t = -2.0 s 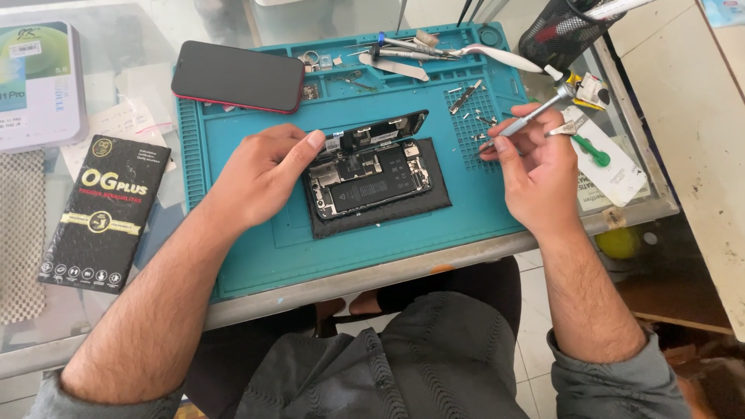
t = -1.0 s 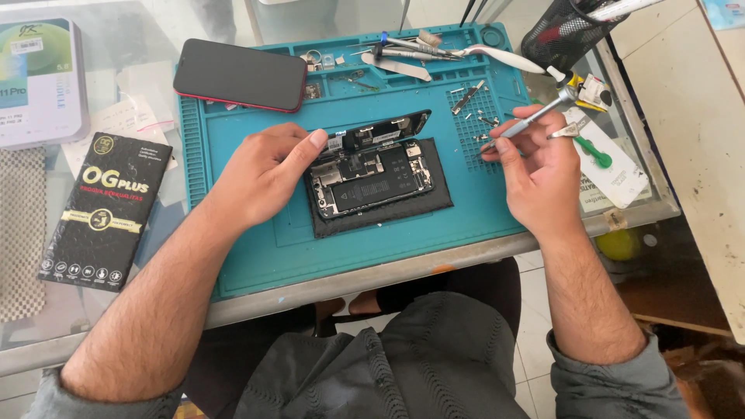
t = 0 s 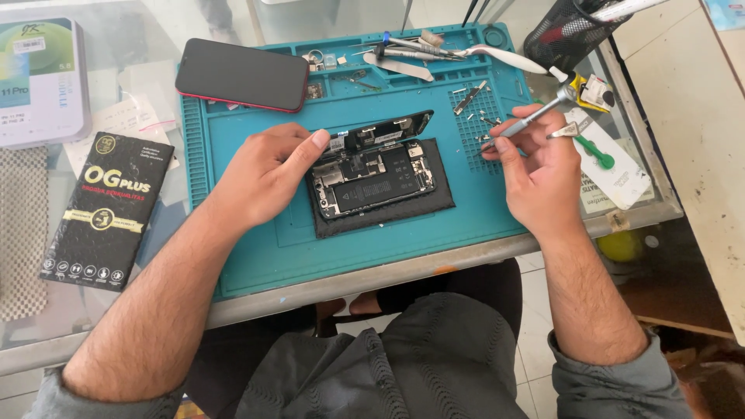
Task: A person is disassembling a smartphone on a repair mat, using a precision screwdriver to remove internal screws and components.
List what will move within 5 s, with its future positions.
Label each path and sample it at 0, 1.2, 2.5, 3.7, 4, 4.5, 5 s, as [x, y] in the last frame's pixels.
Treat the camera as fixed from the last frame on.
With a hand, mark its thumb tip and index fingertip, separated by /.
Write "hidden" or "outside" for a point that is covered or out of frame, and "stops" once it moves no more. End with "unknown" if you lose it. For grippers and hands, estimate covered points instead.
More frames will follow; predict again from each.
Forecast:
silver precision screwdriver: [530, 118] [490, 112] [362, 129] [354, 132] stops
right hand: [504, 138]/[518, 113] [460, 137]/[497, 71] [355, 148]/[369, 95] [357, 142]/[357, 103] [359, 141]/[357, 102] [355, 146]/[357, 115] [354, 145]/[356, 117]

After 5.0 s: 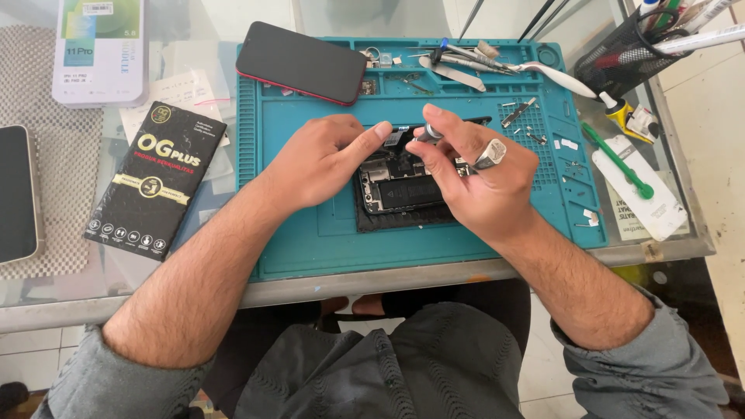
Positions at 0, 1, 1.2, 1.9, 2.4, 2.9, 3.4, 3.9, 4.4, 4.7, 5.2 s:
silver precision screwdriver: [425, 136] [585, 145] [577, 142] [580, 145] [576, 145] [576, 145] [566, 139] [421, 129] [415, 132] stops
right hand: [417, 144]/[431, 116] [590, 137]/[629, 109] [566, 145]/[625, 101] [547, 161]/[627, 109] [543, 162]/[623, 109] [543, 162]/[622, 110] [523, 157]/[632, 100] [411, 149]/[439, 97] [405, 150]/[429, 106] [404, 150]/[427, 106] [408, 145]/[425, 107]

